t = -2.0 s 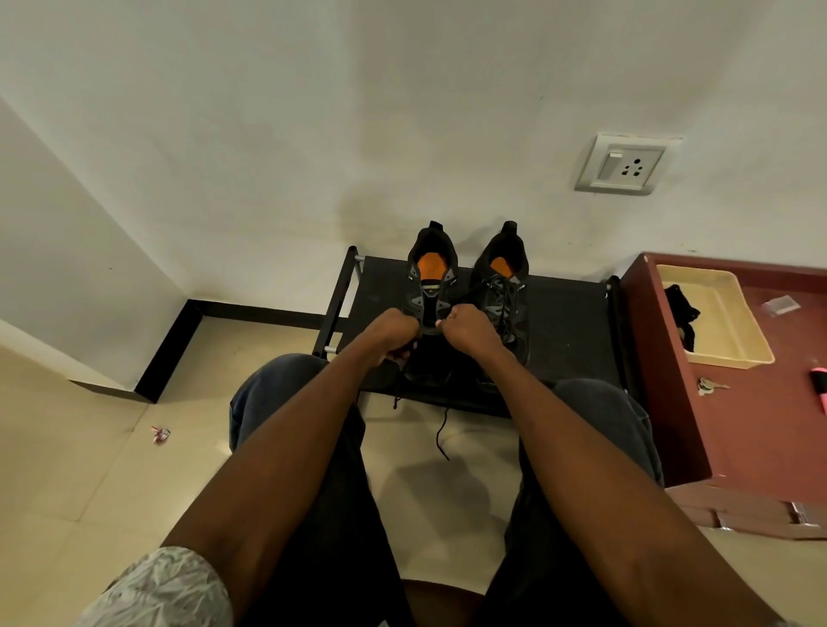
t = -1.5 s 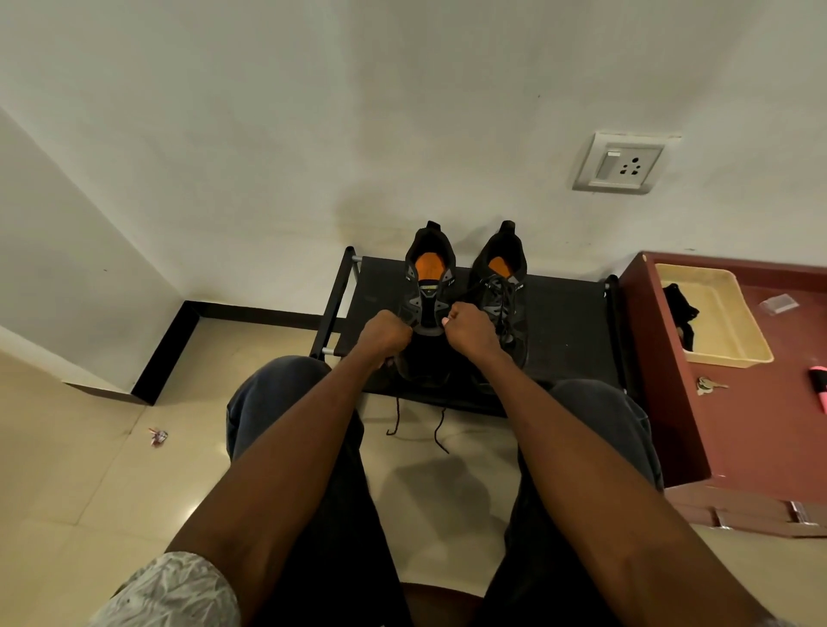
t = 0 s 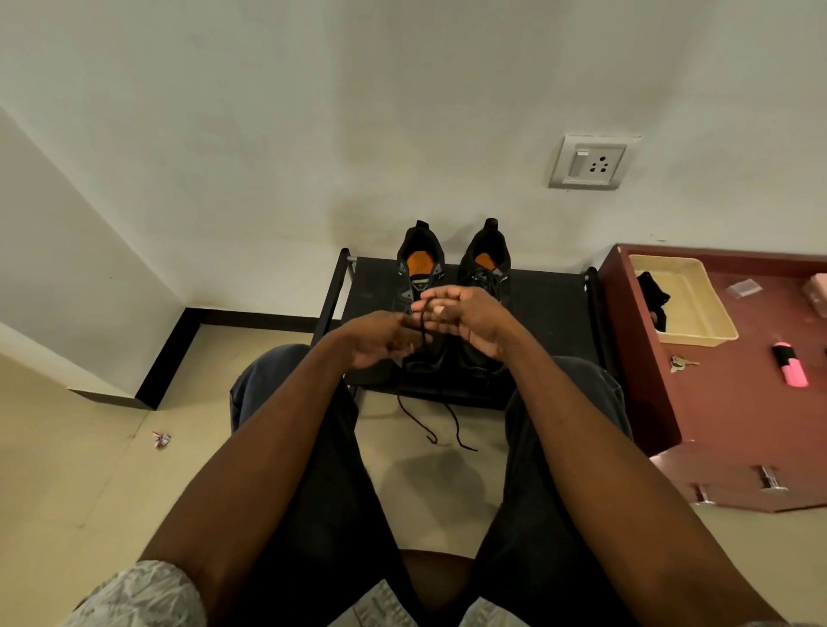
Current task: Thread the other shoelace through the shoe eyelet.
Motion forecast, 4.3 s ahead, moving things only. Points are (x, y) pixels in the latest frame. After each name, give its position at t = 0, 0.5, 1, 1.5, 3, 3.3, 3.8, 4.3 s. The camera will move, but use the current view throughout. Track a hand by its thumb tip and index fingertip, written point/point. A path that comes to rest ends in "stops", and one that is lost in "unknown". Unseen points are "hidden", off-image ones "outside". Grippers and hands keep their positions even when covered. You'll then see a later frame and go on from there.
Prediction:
black shoelace: (423, 330) (427, 298) (426, 299) (417, 302) (409, 307) stops
left hand: (415, 342)/(430, 330) (362, 292)/(372, 294) (395, 299)/(400, 303) (403, 300)/(407, 306) (392, 304)/(399, 307) (395, 308)/(402, 306) (398, 303)/(399, 301) (393, 294)/(401, 294)
right hand: (438, 315)/(424, 304) (502, 303)/(497, 305) (468, 292)/(462, 292) (431, 299)/(423, 302) (420, 304)/(415, 311) (415, 304)/(412, 307) (430, 311)/(415, 305) (412, 323)/(420, 286)

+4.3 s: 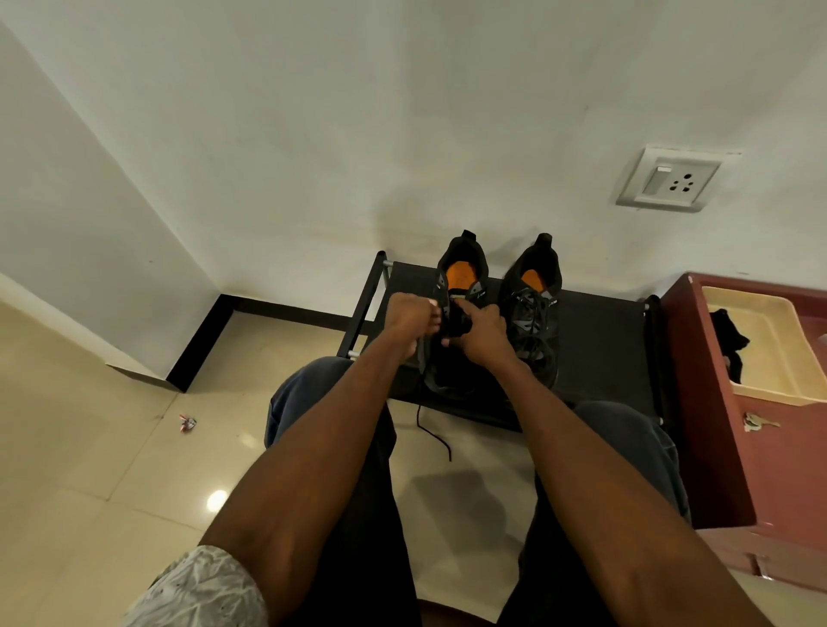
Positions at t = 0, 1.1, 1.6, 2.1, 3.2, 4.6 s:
black shoelace: (439, 323) (436, 328) (439, 327) (428, 264) (372, 305) (474, 295)
left hand: (427, 309)/(436, 310) (421, 322)/(414, 333) (432, 321)/(430, 323) (401, 192)/(404, 181) (349, 242)/(323, 213) (385, 313)/(368, 311)
right hand: (445, 342)/(457, 300) (443, 340)/(461, 297) (446, 340)/(464, 296) (443, 345)/(467, 298) (443, 344)/(467, 295) (539, 286)/(537, 281)

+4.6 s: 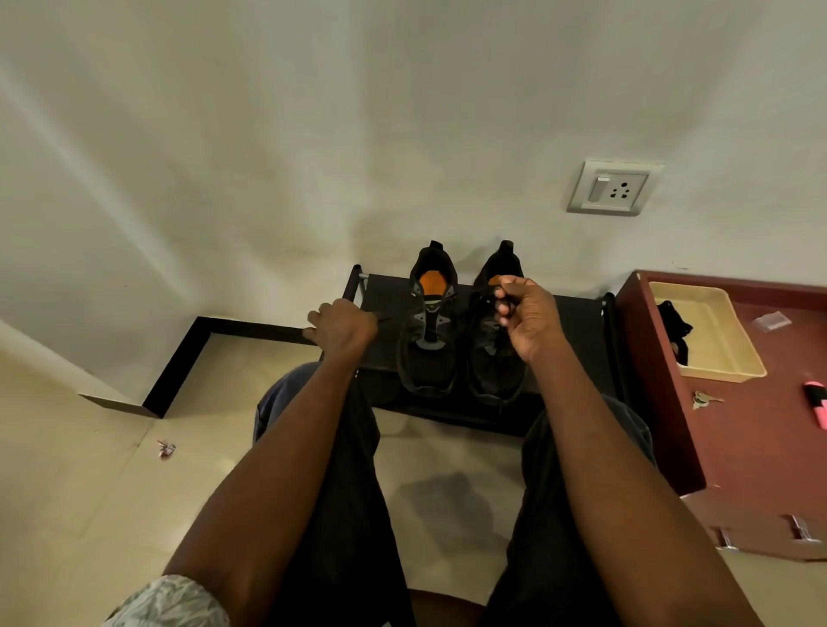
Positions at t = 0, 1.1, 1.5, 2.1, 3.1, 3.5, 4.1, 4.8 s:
black shoelace: (446, 300) (438, 305) (434, 315) (441, 322) (445, 329) (445, 328) (443, 326) (484, 231)
left hand: (365, 321)/(348, 321) (432, 312)/(428, 297) (424, 312)/(427, 314) (425, 319)/(425, 323) (435, 327)/(435, 331) (438, 326)/(438, 327) (438, 360)/(435, 306) (437, 363)/(436, 305)
right hand: (503, 288)/(501, 283) (450, 308)/(452, 315) (456, 321)/(449, 316) (456, 327)/(455, 322) (452, 342)/(458, 318) (449, 341)/(452, 323) (445, 329)/(450, 335) (513, 168)/(509, 171)

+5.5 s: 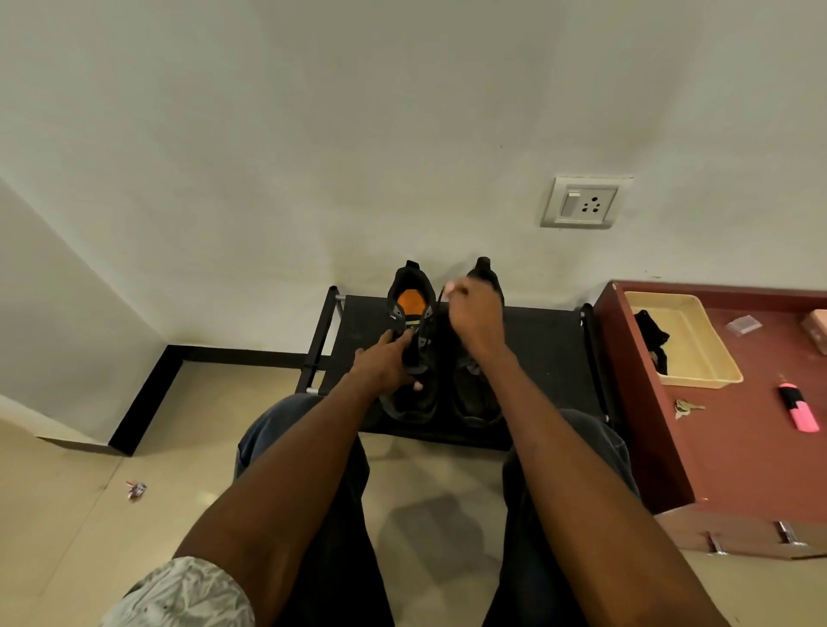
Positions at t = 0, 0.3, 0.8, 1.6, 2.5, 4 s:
black shoelace: (438, 310) (443, 282) (472, 313) (415, 354) (410, 367) (405, 351)
left hand: (418, 386)/(412, 326) (421, 391)/(414, 329) (421, 393)/(412, 327) (389, 350)/(384, 360) (411, 413)/(419, 421) (340, 323)/(337, 317)
right hand: (454, 288)/(446, 302) (464, 225)/(452, 241) (529, 259)/(521, 268) (436, 352)/(443, 361) (411, 346)/(408, 356) (452, 341)/(440, 339)

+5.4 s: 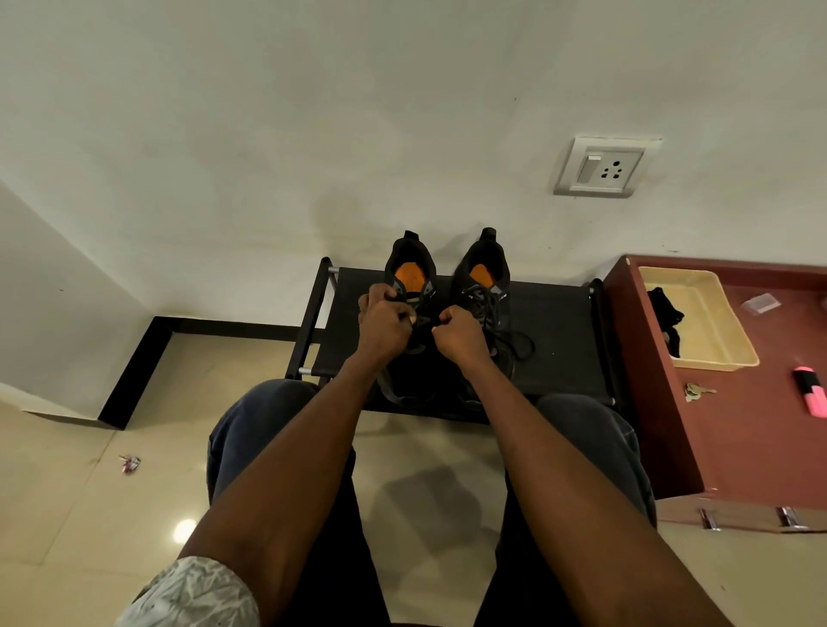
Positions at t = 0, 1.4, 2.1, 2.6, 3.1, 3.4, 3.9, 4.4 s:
black shoelace: (428, 321) (440, 267) (429, 322) (441, 266) (440, 270) (440, 315) (395, 322) (422, 316)
left hand: (409, 316)/(411, 317) (412, 364)/(413, 300) (413, 357)/(413, 295) (413, 360)/(415, 295) (413, 367)/(416, 302) (413, 358)/(410, 297) (378, 308)/(379, 301) (380, 307)/(391, 313)
right hand: (438, 332)/(439, 323) (472, 216)/(463, 217) (438, 330)/(435, 328) (463, 231)/(453, 244) (464, 237)/(453, 245) (481, 287)/(471, 285) (403, 333)/(394, 328) (487, 294)/(484, 308)

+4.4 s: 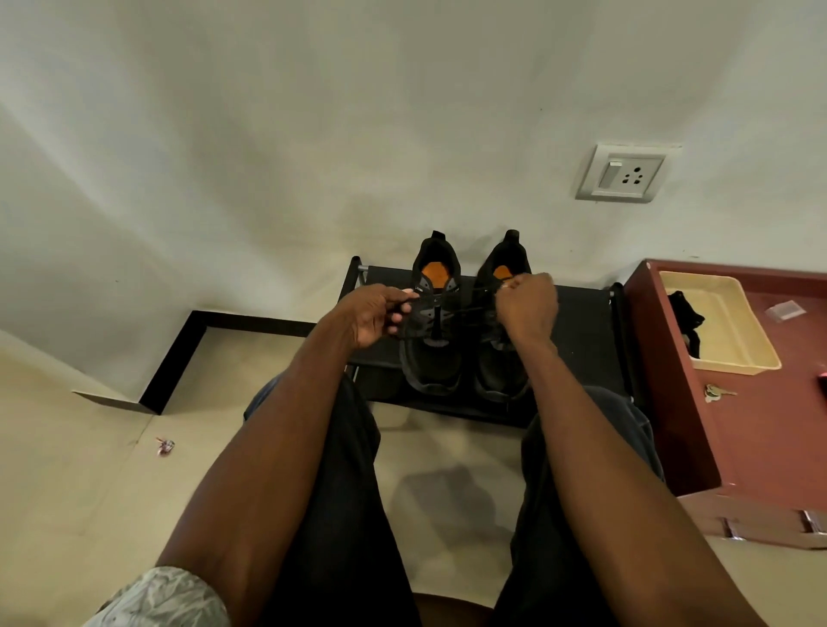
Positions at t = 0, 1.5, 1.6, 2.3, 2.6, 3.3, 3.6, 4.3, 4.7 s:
black shoelace: (446, 308) (432, 314) (432, 309) (428, 313) (427, 312) (426, 316) (426, 317) (426, 318) (425, 285)
left hand: (408, 298)/(418, 304) (429, 304)/(425, 305) (429, 301)/(426, 301) (413, 313)/(419, 316) (411, 309)/(417, 312) (408, 311)/(418, 314) (414, 314)/(418, 315) (419, 316)/(417, 322) (403, 250)/(412, 250)
right hand: (508, 289)/(505, 302) (436, 312)/(431, 312) (435, 311)/(430, 307) (443, 314)/(444, 329) (446, 319)/(447, 329) (442, 320)/(433, 320) (438, 319)/(434, 321) (435, 331)/(433, 323) (428, 337)/(442, 287)

